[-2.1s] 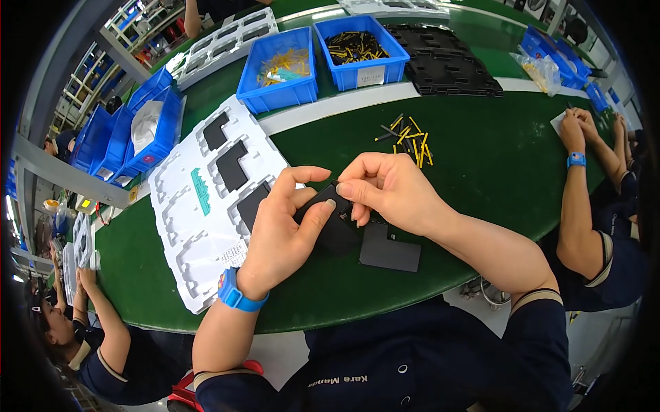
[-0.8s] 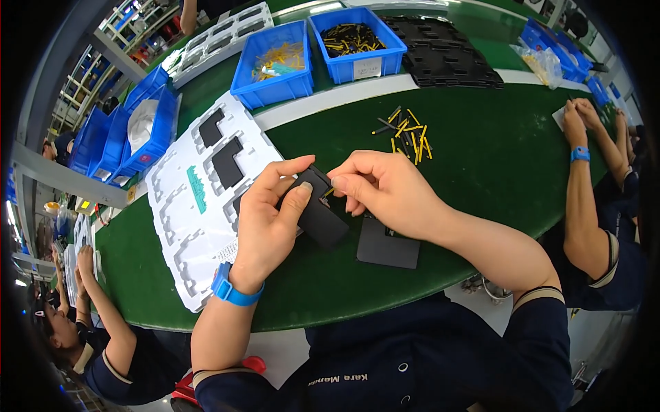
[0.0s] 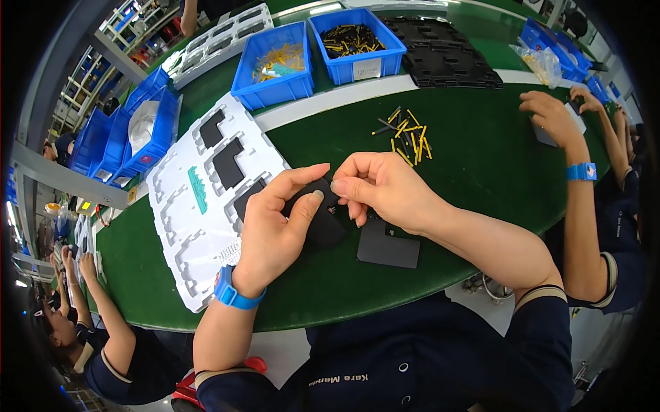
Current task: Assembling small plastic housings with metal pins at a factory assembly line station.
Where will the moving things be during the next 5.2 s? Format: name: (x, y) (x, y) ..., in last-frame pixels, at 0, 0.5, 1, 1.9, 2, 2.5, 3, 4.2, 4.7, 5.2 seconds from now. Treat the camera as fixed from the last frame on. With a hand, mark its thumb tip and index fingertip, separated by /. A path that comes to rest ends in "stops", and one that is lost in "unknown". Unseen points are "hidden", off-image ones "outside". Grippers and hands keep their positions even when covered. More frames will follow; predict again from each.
black L-shaped plastic housing: (321, 214) (326, 218) (325, 219) (316, 218) (315, 218) (158, 191) (164, 177) stops
black L-shaped plastic housing: (384, 247) (384, 247) (384, 247) (384, 247) (384, 247) (384, 247) (384, 247) (384, 247) (388, 246) (349, 206)
thin black strip with yellow backing: hidden hidden hidden hidden hidden hidden (384, 141) (357, 177) (351, 172) (345, 166)
left hand: (314, 197)/(321, 168) (319, 206)/(318, 167) (319, 205)/(308, 155) (309, 192)/(316, 169) (309, 193)/(315, 169) (151, 177)/(152, 161) (161, 165)/(152, 164) (346, 184)/(346, 184) (374, 252)/(375, 208) (347, 198)/(347, 180)
right hand: (332, 183)/(336, 194) (332, 181)/(332, 190) (334, 181)/(334, 189) (338, 195)/(337, 183) (339, 196)/(336, 183) (395, 149)/(387, 142) (394, 136)/(399, 131) (369, 177)/(368, 173) (377, 143)/(358, 132) (359, 143)/(351, 128)

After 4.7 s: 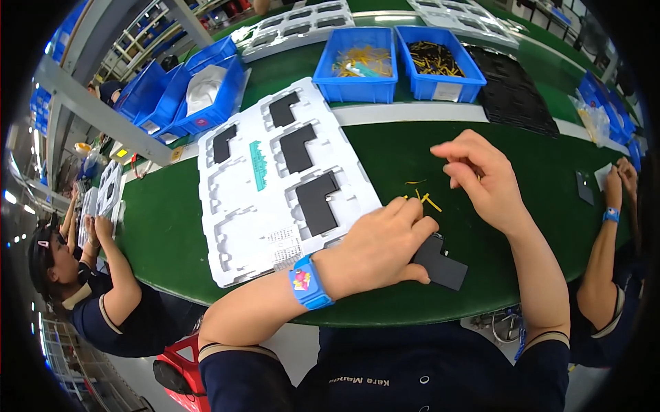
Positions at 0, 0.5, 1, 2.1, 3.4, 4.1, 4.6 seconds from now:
black L-shaped plastic housing: (437, 264) (418, 217) (418, 203) (414, 208) (405, 212) (410, 214) (403, 210)
thin black strip with yellow backing: (423, 186) (420, 179) (416, 172) hidden hidden hidden hidden
left hand: (420, 266)/(434, 225) (416, 209)/(418, 193) (404, 191)/(399, 181) (402, 194)/(395, 180) (396, 191)/(404, 168) (396, 198)/(395, 152) (392, 187)/(401, 165)
right hand: (451, 165)/(438, 150) (437, 160)/(432, 145) (424, 177)/(419, 171) (419, 180)/(415, 181) (416, 182)/(414, 192) (416, 182)/(414, 189) (424, 181)/(412, 184)

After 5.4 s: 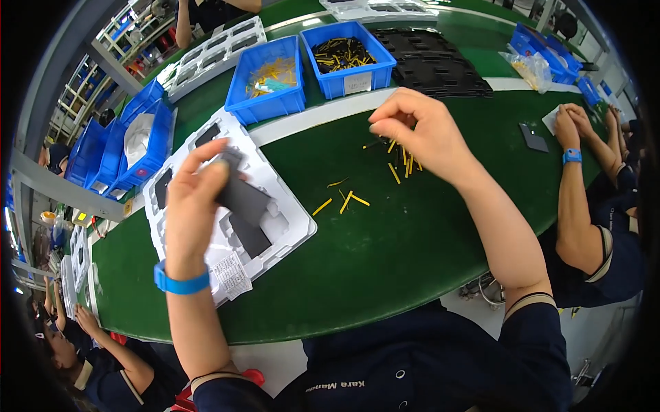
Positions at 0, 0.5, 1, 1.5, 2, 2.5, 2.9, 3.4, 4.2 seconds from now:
black L-shaped plastic housing: (238, 191) (170, 231) stops
black L-shaped plastic housing: hidden hidden hidden (535, 137) (535, 137) (535, 137) (535, 137) (535, 137) (450, 180)
black L-shaped plastic housing: (533, 139) (533, 139) hidden hidden hidden hidden hidden hidden (451, 185)
thin black strip with yellow backing: hidden hidden hidden (386, 159) (357, 172) (347, 198) (342, 206) hidden hidden
left hand: (222, 167)/(227, 143) (163, 214)/(159, 204) (170, 219)/(159, 210) (163, 194)/(155, 187) (328, 197)/(326, 191) (333, 203)/(332, 196) (329, 209)/(328, 210) (333, 209)/(320, 216) (388, 270)/(387, 233)
right hand: (376, 129)/(378, 123) (397, 172)/(408, 163) (402, 167)/(411, 164) (395, 158)/(403, 156) (365, 177)/(351, 168) (357, 189)/(349, 179) (354, 200)/(355, 196) (491, 86)/(492, 84) (465, 178)/(462, 178)

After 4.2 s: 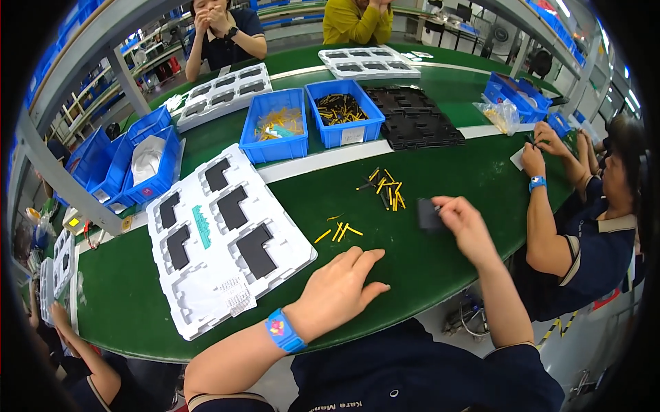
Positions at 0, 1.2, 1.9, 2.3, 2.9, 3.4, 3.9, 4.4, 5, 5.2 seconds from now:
black L-shaped plastic housing: (430, 212) (345, 234) (340, 226) (341, 229) (339, 234) (334, 235) (335, 235) (334, 239) (328, 237) (323, 238)
black L-shaped plastic housing: (431, 218) (375, 267) stops
thin black strip with yellow backing: hidden (342, 185) (326, 205) (327, 208) hidden hidden hidden hidden hidden hidden
left hand: (381, 288)/(380, 256) (324, 224)/(321, 218) (319, 220)/(316, 218) (324, 225)/(318, 220) (322, 222)/(322, 210) (316, 221)/(319, 201) (317, 223)/(321, 201) (318, 228)/(311, 198) (312, 223)/(313, 202) (305, 219)/(310, 203)
right hand: (443, 213)/(440, 213) (344, 189)/(341, 186) (335, 208)/(329, 204) (335, 209)/(331, 208) (333, 208)/(332, 214) (331, 207)/(333, 217) (331, 209)/(331, 214) (328, 216)/(331, 220) (330, 216)/(326, 218) (337, 226)/(327, 218)

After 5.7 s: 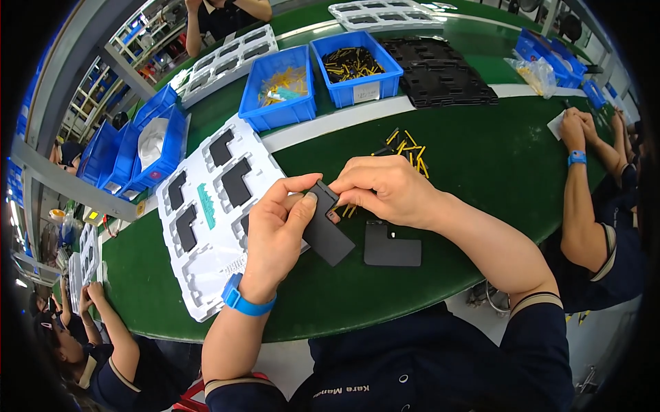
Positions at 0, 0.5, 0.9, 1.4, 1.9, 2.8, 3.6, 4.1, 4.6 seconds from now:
black L-shaped plastic housing: (324, 228) (209, 238) (192, 273) (207, 273) (201, 274) stops
black L-shaped plastic housing: (388, 248) (388, 248) (388, 248) (388, 248) (388, 248) (388, 248) (353, 213) stops
thin black strip with yellow backing: hidden (376, 151) (384, 155) (390, 148) (346, 190) hidden (351, 168) (342, 179) (342, 183)
left hand: (311, 197)/(318, 177) (199, 228)/(199, 197) (186, 258)/(182, 249) (197, 266)/(187, 263) (335, 201)/(333, 186) (365, 246)/(351, 217) (339, 201)/(333, 194) stops
right hand: (342, 202)/(333, 192) (389, 151)/(384, 139) (390, 151)/(395, 147) (390, 140)/(385, 137) (363, 188)/(361, 184) (371, 145)/(365, 140) (356, 171)/(353, 168) (351, 181)/(346, 176) (349, 182)/(348, 180)

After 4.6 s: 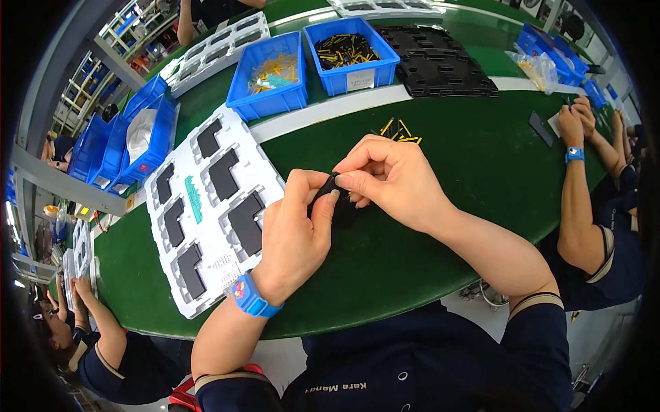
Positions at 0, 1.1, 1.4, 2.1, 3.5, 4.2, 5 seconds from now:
black L-shaped plastic housing: (341, 206) (330, 216) (331, 218) (334, 217) (298, 206) (319, 210) (317, 213)
bunch of yellow backing strips: hidden hidden hidden hidden (343, 197) (344, 192) (351, 177)
left hand: (331, 195)/(322, 184) (320, 192)/(324, 169) (322, 196)/(326, 173) (326, 200)/(324, 176) (283, 175)/(291, 159) (310, 184)/(300, 181) (312, 189)/(302, 179)
right hand: (342, 175)/(341, 172) (336, 175)/(342, 188) (339, 184)/(344, 191) (334, 179)/(343, 188) (347, 214)/(329, 187) (350, 190)/(351, 179) (396, 133)/(397, 131)

